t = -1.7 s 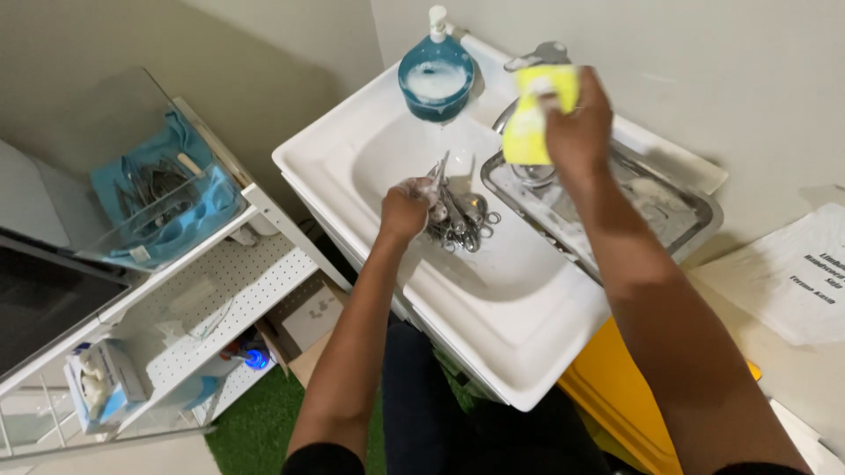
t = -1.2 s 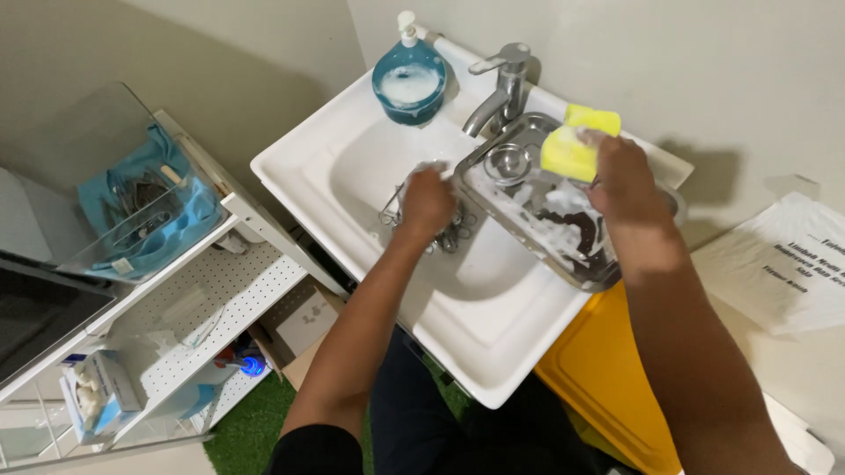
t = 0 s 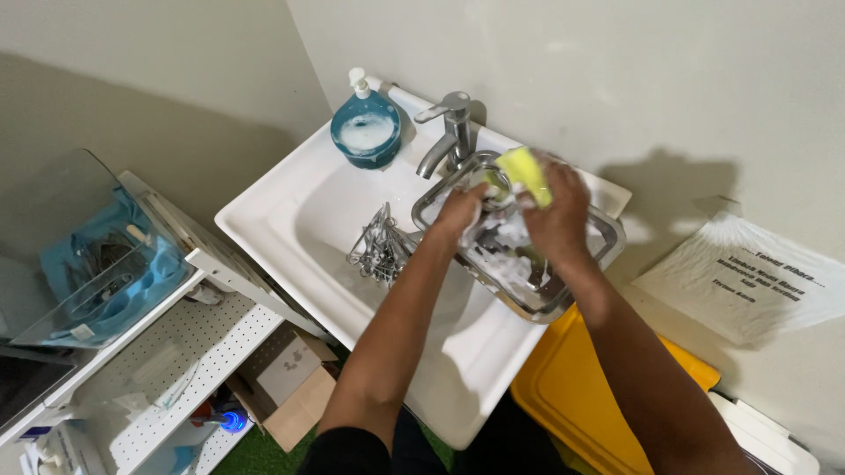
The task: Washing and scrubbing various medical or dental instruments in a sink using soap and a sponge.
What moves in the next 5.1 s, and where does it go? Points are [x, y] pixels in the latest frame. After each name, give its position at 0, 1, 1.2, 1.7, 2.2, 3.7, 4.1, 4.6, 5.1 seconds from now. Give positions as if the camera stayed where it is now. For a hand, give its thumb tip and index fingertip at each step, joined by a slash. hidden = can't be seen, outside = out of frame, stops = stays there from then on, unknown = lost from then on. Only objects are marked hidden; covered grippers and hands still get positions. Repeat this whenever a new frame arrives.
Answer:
yellow and green sponge: [524, 175] [407, 215] [409, 214] [367, 227] [362, 238] [393, 245] [344, 234] [351, 234] [391, 223]
small steel cup: [490, 189] [397, 231] [380, 226] [349, 247] hidden [338, 243] [341, 242] [344, 241] [348, 241]
left hand: [493, 194]/[491, 192] [387, 192]/[414, 196] [357, 200]/[396, 198] [345, 203]/[381, 208] [356, 220]/[385, 224] [322, 216]/[358, 217] [330, 217]/[362, 215] [333, 216]/[367, 219] [325, 214]/[365, 218]
right hand: [521, 192]/[532, 153] [430, 243]/[413, 213] [440, 240]/[419, 217] [372, 263]/[374, 211] [365, 280]/[368, 223] [385, 236]/[406, 223] [363, 274]/[335, 248] [369, 260]/[349, 242] [381, 247]/[391, 201]

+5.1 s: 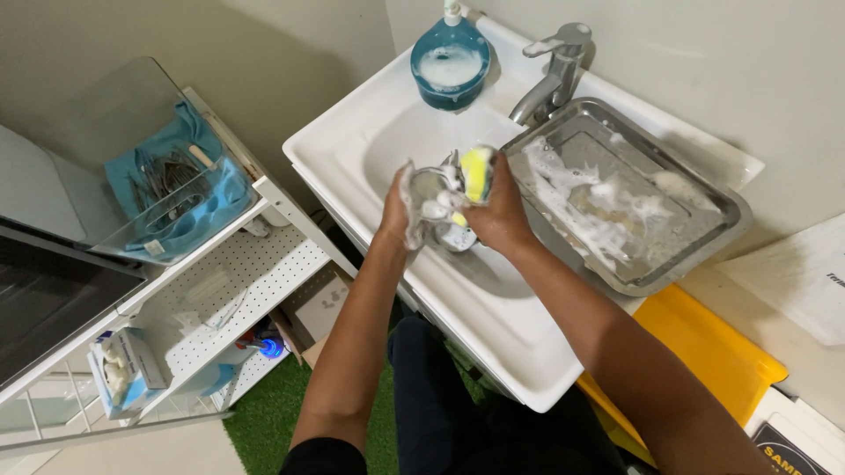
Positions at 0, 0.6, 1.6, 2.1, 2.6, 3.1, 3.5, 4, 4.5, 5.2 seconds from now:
yellow and green sponge: [475, 177] [450, 201] [469, 199] [423, 205] [431, 200] [462, 182] [453, 182] [456, 174] [477, 168] [455, 172]
small steel cup: [429, 191] [437, 209] [402, 180] [417, 192] [416, 189] [419, 195] [439, 204] [440, 204] [441, 189] [409, 185]
left hand: [401, 160]/[439, 169] [432, 172]/[456, 179] [363, 161]/[411, 154] [403, 170]/[441, 172] [389, 172]/[425, 162] [382, 170]/[427, 161] [420, 166]/[456, 174] [416, 161]/[460, 174] [403, 157]/[453, 168] [374, 169]/[408, 156]
right hand: [461, 202]/[479, 152] [441, 233]/[457, 176] [473, 215]/[494, 180] [437, 230]/[422, 191] [443, 236]/[439, 212] [473, 191]/[465, 168] [463, 206]/[461, 163] [459, 198]/[460, 161] [467, 187]/[474, 165] [456, 199]/[472, 155]

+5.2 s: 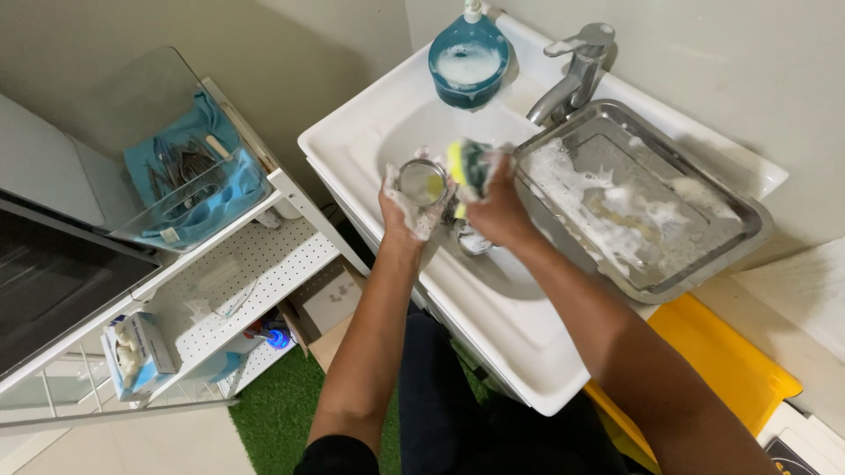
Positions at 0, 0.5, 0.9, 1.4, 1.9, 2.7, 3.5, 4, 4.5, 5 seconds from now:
yellow and green sponge: [469, 170] [439, 186] [440, 190] [445, 165] [487, 162] [467, 174] [468, 196] [440, 177] [439, 176] [450, 174]
small steel cup: [421, 182] [417, 175] [431, 171] [433, 187] [441, 183] [455, 206] [412, 181] [419, 182] [427, 184] [436, 192]
left hand: [387, 165]/[421, 153] [382, 164]/[425, 146] [386, 159]/[447, 159] [408, 156]/[447, 159] [404, 159]/[453, 155] [439, 170]/[463, 178] [367, 167]/[412, 152] [413, 162]/[449, 157] [408, 161]/[444, 154] [419, 159]/[444, 159]
right hand: [468, 198]/[486, 154] [444, 229]/[439, 202] [448, 220]/[443, 193] [462, 200]/[449, 176] [470, 190]/[485, 150] [466, 206]/[468, 169] [477, 221]/[510, 171] [457, 217]/[445, 190] [447, 213]/[445, 188] [460, 209]/[456, 169]

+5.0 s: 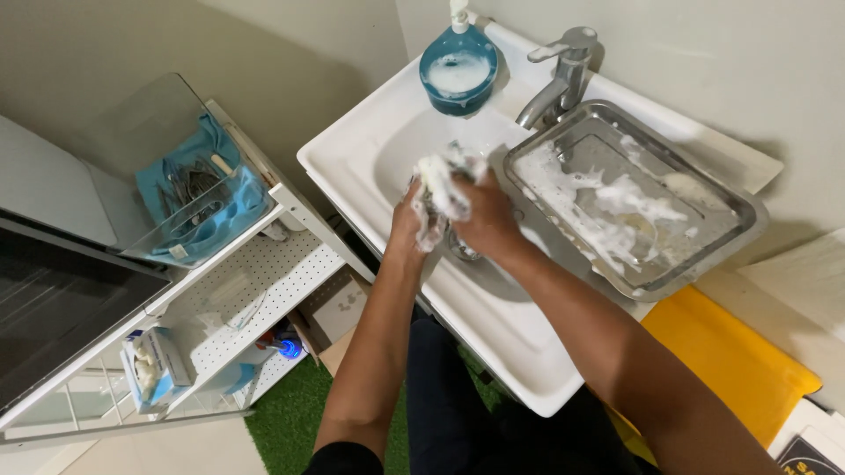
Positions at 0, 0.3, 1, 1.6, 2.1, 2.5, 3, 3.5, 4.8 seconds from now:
yellow and green sponge: [444, 182] [427, 187] [473, 190] [471, 191] [476, 173] [479, 170] [486, 169] [485, 167] [460, 180]
small steel cup: [432, 201] [432, 194] [431, 181] [433, 193] [435, 202] [435, 202] [435, 202] [435, 202] hidden
small steel cup: [463, 245] [463, 245] [463, 245] [463, 245] [463, 245] [472, 245] [462, 233] [471, 237] [493, 252]
left hand: [414, 169]/[439, 168] [384, 166]/[423, 145] [447, 174]/[424, 173] [433, 206]/[433, 199] [450, 226]/[449, 222] [454, 237]/[451, 230] [447, 222]/[438, 220] [449, 219]/[451, 219] [448, 181]/[455, 183]
right hand: [455, 217]/[450, 178] [434, 238]/[425, 203] [480, 213]/[492, 183] [483, 215]/[494, 187] [487, 202]/[502, 167] [489, 195]/[493, 163] [493, 195]/[507, 156] [490, 190]/[504, 157] [478, 203]/[478, 162]

